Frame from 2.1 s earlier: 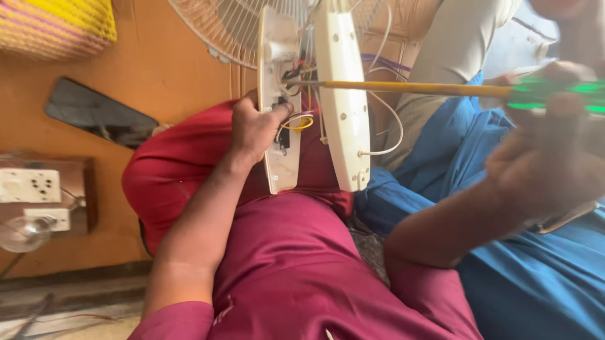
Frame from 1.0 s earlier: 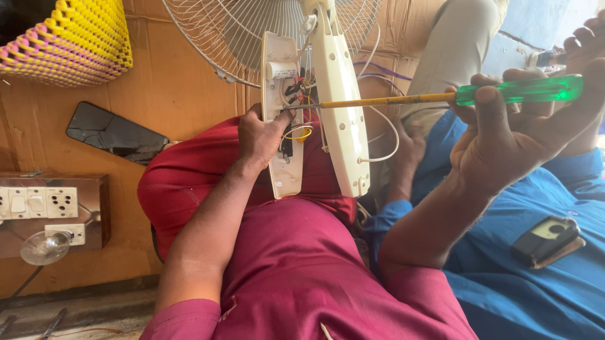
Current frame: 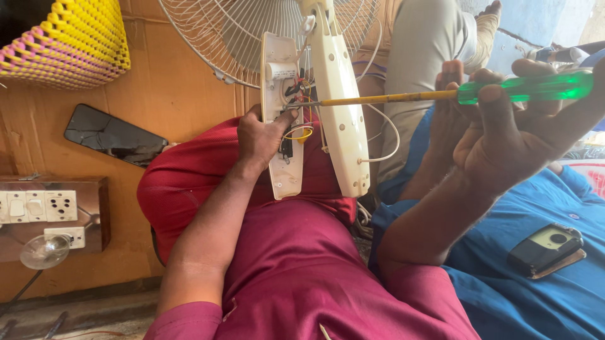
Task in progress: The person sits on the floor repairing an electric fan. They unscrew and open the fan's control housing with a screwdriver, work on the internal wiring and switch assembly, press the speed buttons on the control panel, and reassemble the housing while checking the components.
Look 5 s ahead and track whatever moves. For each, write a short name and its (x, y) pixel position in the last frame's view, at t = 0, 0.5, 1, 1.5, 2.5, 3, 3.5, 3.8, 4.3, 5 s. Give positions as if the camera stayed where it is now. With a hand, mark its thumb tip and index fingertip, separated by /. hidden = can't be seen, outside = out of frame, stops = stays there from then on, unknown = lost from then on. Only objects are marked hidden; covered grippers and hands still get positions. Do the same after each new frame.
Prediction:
cream fan control panel cover: (282, 117) (285, 117) (284, 117) (283, 115) (286, 115) (285, 116) (285, 115) (284, 114) (283, 113) (293, 123)
yellow screwdriver shaft: (376, 99) (378, 100) (375, 103) (369, 99) (377, 101) (377, 101) (371, 101) (371, 99) (362, 97) (360, 103)
green screwdriver handle: (526, 90) (530, 87) (519, 97) (519, 85) (529, 93) (531, 93) (528, 92) (529, 91) (507, 89) (440, 121)
left hand: (295, 111)/(286, 106) (296, 111)/(287, 107) (298, 114)/(290, 107) (296, 111)/(288, 103) (298, 109)/(289, 105) (299, 109)/(289, 106) (300, 115)/(292, 104) (297, 117)/(289, 105) (299, 107)/(296, 93) (303, 122)/(303, 109)
right hand: (490, 92)/(595, 77) (494, 86)/outside (505, 98)/outside (504, 87)/outside (505, 92)/(596, 69) (512, 92)/outside (528, 94)/(553, 71) (540, 84)/(552, 71) (524, 72)/(598, 43) (549, 142)/(565, 135)

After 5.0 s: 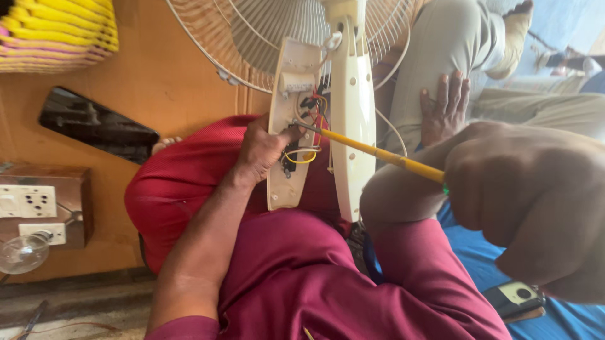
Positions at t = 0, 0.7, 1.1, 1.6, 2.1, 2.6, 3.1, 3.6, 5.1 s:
cream fan control panel cover: (293, 124) (294, 122) (292, 118) (290, 135) (290, 135) (290, 135) (290, 135) (290, 135) (256, 79)
yellow screwdriver shaft: (371, 149) (375, 156) (372, 152) (289, 178) (134, 158) (94, 201) (91, 205) (150, 175) (369, 138)
green screwdriver handle: (447, 187) (458, 194) (454, 189) (373, 141) (437, 79) (343, 78) (334, 90) (332, 136) (459, 233)
left hand: (304, 128)/(306, 114) (303, 130)/(304, 116) (285, 122)/(275, 108) (269, 191)/(271, 167) (149, 198)/(162, 183) (110, 207)/(85, 203) (116, 202)/(93, 197) (152, 155)/(143, 152) (261, 100)/(253, 73)
right hand: (547, 243)/(562, 236) (558, 267)/(522, 256) (597, 290)/(547, 260) (451, 79)/(402, 125) (522, 36)/(473, 41) (367, 70)/(363, 46) (355, 81)/(355, 52) (333, 145)/(362, 126) (461, 241)/(478, 245)

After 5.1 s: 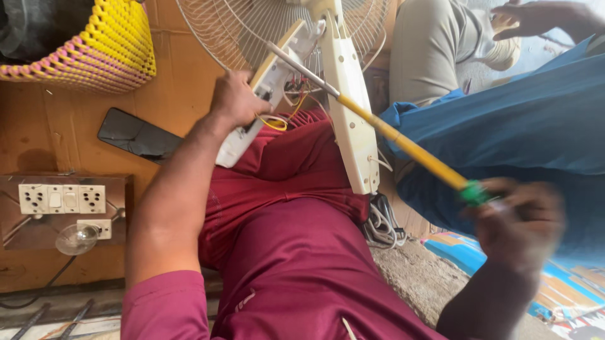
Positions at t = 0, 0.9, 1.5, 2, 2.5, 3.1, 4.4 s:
cream fan control panel cover: (268, 90) (271, 74) (274, 74) (277, 75) (276, 75) (277, 76) (271, 70)
yellow screwdriver shaft: (373, 121) (335, 141) (327, 144) (322, 147) (320, 151) (320, 152) (312, 146)
green screwdriver handle: (484, 199) (397, 201) (388, 208) (378, 218) (368, 218) (367, 219) (358, 207)
left hand: (274, 106)/(265, 85) (277, 88)/(267, 67) (279, 88)/(267, 63) (268, 93)/(262, 72) (271, 93)/(263, 74) (264, 94)/(262, 76) (259, 87)/(257, 70)
right hand: (488, 206)/(508, 209) (400, 212)/(395, 189) (389, 217)/(385, 195) (372, 223)/(371, 201) (376, 219)/(368, 206) (373, 213)/(364, 204) (364, 205)/(354, 197)

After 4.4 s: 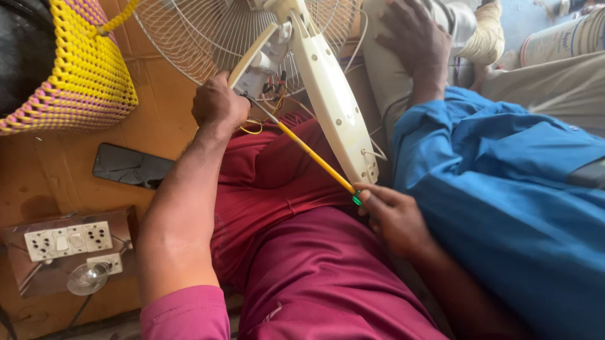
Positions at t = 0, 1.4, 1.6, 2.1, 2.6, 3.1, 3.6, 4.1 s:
cream fan control panel cover: (249, 76) (238, 69) (244, 71) (232, 84) (243, 71) (232, 79) (233, 75) (236, 87)
green screwdriver handle: (359, 199) (356, 192) (349, 194) (352, 210) (367, 191) (361, 196) (363, 204) (351, 192)
left hand: (240, 95)/(234, 78) (237, 87)/(229, 66) (244, 86)/(234, 63) (233, 95)/(223, 70) (242, 87)/(234, 55) (231, 91)/(224, 66) (231, 86)/(221, 66) (251, 134)/(222, 87)
right hand: (364, 196)/(354, 189) (352, 192)/(343, 176) (348, 196)/(343, 180) (354, 198)/(346, 190) (356, 190)/(357, 171) (354, 193)/(354, 182) (355, 181)/(347, 183) (345, 197)/(340, 185)

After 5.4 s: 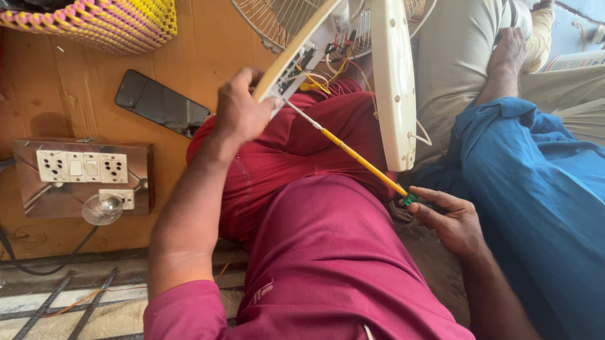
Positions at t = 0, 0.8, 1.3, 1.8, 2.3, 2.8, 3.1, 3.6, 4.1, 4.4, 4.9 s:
cream fan control panel cover: (298, 55) (306, 62) (309, 61) (308, 57) (310, 65) (314, 48) (314, 61) (308, 81) (320, 86) stops
yellow screwdriver shaft: (346, 148) (349, 157) (353, 157) (354, 150) (350, 157) (349, 151) (354, 169) hidden hidden hidden hidden
green screwdriver handle: (416, 202) (417, 207) (422, 209) (418, 205) (408, 213) (419, 214) (415, 209) (443, 193) stops
left hand: (281, 94)/(269, 72) (293, 102)/(282, 84) (299, 105)/(286, 86) (293, 102)/(281, 71) (290, 107)/(286, 77) (292, 97)/(287, 66) (291, 99)/(294, 63) (291, 144)/(287, 93) (320, 168)/(282, 114) (320, 173)/(293, 120) (326, 175)/(301, 122)
right hand: (412, 208)/(409, 188) (414, 212)/(411, 196) (419, 212)/(415, 197) (419, 213)/(420, 194) (410, 220)/(407, 206) (415, 195)/(404, 189) (411, 206)/(403, 201) (336, 115)/(327, 107) (327, 93)/(312, 82) (317, 97)/(309, 86) (332, 93)/(312, 85)

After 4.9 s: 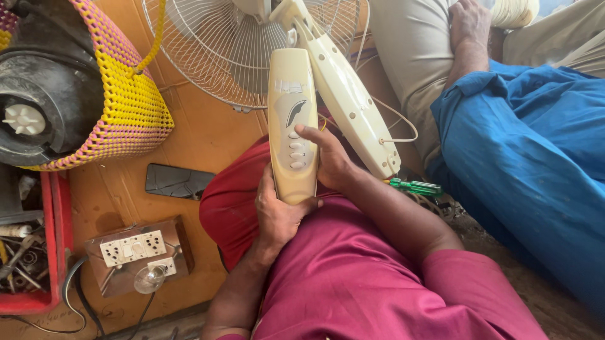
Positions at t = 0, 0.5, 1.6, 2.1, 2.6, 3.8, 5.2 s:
cream fan control panel cover: (293, 127) (295, 127) (298, 124) (299, 126) (296, 126) (296, 127) (276, 135)
green screwdriver handle: (416, 187) (416, 187) (416, 187) (416, 187) (416, 187) (416, 187) (396, 179)
left hand: (321, 199)/(284, 160) (320, 193)/(285, 162) (323, 194)/(287, 158) (323, 194)/(292, 157) (321, 193)/(289, 158) (320, 188)/(293, 156) (269, 155)/(276, 140)
right hand: (300, 127)/(286, 126) (305, 133)/(292, 125) (303, 152)/(299, 118) (306, 129)/(298, 118) (301, 161)/(299, 122) (309, 151)/(302, 124) (391, 193)/(381, 175)

